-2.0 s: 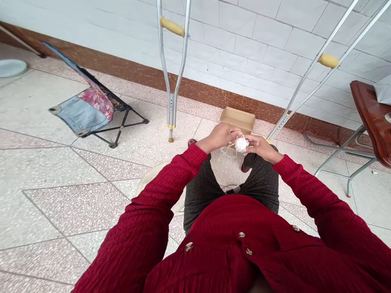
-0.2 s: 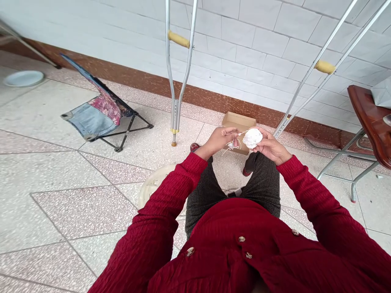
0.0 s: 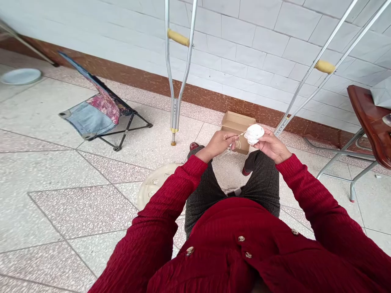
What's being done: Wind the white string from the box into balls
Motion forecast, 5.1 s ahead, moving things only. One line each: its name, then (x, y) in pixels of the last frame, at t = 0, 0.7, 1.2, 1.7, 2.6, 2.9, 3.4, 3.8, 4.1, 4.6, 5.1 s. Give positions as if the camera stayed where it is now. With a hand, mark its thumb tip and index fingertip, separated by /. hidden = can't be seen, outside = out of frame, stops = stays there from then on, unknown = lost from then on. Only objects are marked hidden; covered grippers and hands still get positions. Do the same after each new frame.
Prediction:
large ball of white string: (254, 134) (258, 130) (252, 132) (265, 123) (265, 119) (269, 116) (259, 113) (247, 135) (248, 142) (254, 122) (272, 115)
left hand: (238, 137)/(235, 147) (235, 137)/(235, 145) (245, 135)/(245, 138) (234, 146)/(235, 153) (240, 145)/(241, 150) (235, 146)/(236, 148) (250, 141)/(248, 151) (243, 144)/(239, 151) (240, 135)/(238, 142) (239, 143)/(241, 141) (222, 129)/(224, 133)
right hand: (256, 139)/(251, 127) (260, 132)/(259, 128) (253, 137)/(250, 128) (267, 126)/(264, 114) (267, 122)/(267, 117) (270, 120)/(269, 112) (257, 117)/(260, 110) (247, 141)/(246, 131) (250, 150)/(247, 134) (255, 125)/(255, 118) (274, 117)/(275, 113)

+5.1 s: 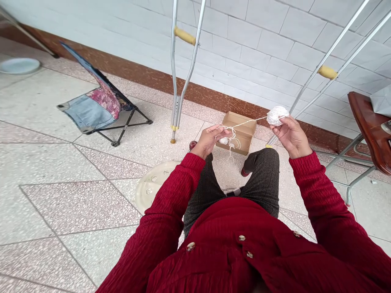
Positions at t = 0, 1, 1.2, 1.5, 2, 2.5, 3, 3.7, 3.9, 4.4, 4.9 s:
large ball of white string: (277, 116) (341, 100) (362, 98) (363, 94) (345, 81) (267, 106) (266, 105) (266, 103) (267, 103) (283, 96) (302, 99)
left hand: (226, 128)/(227, 132) (194, 127)/(196, 125) unknown
right hand: (279, 117)/(280, 114) (343, 102)/(344, 101) (362, 101)/(363, 99) (362, 98)/(364, 96) (344, 87)/(346, 87) (268, 107)/(270, 101) unknown

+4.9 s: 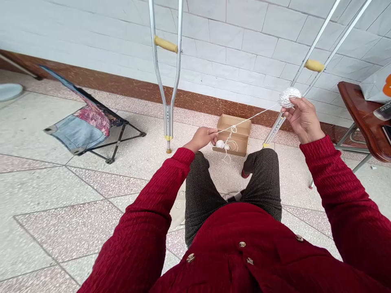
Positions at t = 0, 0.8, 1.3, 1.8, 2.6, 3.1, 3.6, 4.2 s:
large ball of white string: (290, 98) (305, 100) (307, 101) (277, 102) (310, 95) (289, 83) (295, 92) (272, 134)
right hand: (289, 98)/(292, 98) (304, 100)/(308, 102) (305, 99)/(309, 101) (277, 102)/(280, 100) (310, 93)/(312, 96) (292, 81)/(293, 84) (296, 91)/(296, 90) (272, 135)/(271, 130)

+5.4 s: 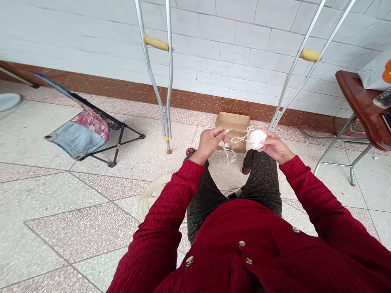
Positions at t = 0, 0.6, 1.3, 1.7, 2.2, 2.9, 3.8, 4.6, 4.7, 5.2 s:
large ball of white string: (257, 140) (273, 125) (269, 111) (285, 94) (285, 84) (265, 70) (269, 95) (301, 71) (317, 69) (273, 89)
right hand: (259, 144)/(253, 132) (272, 130)/(270, 113) (270, 113)/(266, 104) (285, 93)/(283, 92) (285, 85)/(286, 83) (269, 69)/(266, 72) (274, 95)/(272, 91) (303, 72)/(304, 73) (322, 69)/(322, 71) (274, 91)/(272, 85)

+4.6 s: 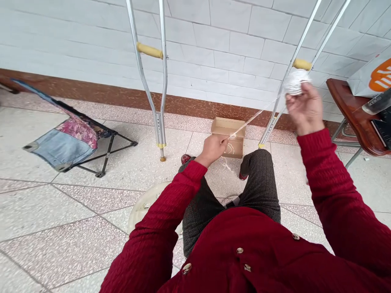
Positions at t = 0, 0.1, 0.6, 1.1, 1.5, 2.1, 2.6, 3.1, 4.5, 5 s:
large ball of white string: (296, 82) (311, 81) (270, 100) (248, 106) (243, 124) (240, 123) (249, 102) (237, 110) (240, 116) (232, 117)
left hand: (228, 140)/(229, 145) (221, 142)/(221, 149) (227, 119)/(231, 117) (246, 127)/(243, 138) (235, 130)/(234, 138) (233, 133)/(234, 140) (230, 144)/(230, 150) (235, 130)/(233, 141) (226, 136)/(229, 141) (230, 130)/(232, 126)
right hand: (298, 83)/(299, 84) (315, 80)/(316, 82) (271, 103)/(269, 96) (245, 109)/(250, 101) (241, 132)/(242, 122) (243, 129)/(239, 113) (251, 106)/(249, 98) (237, 113)/(238, 101) (243, 117)/(241, 112) (235, 120)/(232, 111)

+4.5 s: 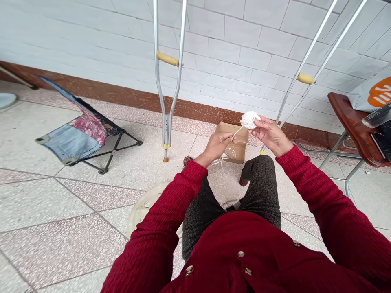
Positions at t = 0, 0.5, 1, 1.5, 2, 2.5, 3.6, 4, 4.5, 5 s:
large ball of white string: (250, 120) (243, 120) (251, 117) (241, 140) (245, 124) (240, 150) (253, 128) (248, 127) (256, 120) (249, 123)
left hand: (234, 138)/(236, 143) (239, 133)/(240, 129) (238, 150)/(236, 160) (234, 138)/(232, 145) (242, 142)/(241, 149) (236, 141)/(235, 146) (228, 146)/(229, 151) (240, 142)/(241, 143) (229, 144)/(228, 153) (230, 140)/(233, 133)
right hand: (252, 121)/(251, 117) (246, 123)/(243, 115) (252, 118)/(254, 112) (240, 146)/(239, 136) (247, 129)/(245, 117) (244, 155)/(237, 145) (257, 132)/(252, 121) (252, 131)/(248, 119) (258, 124)/(254, 115) (252, 126)/(250, 117)

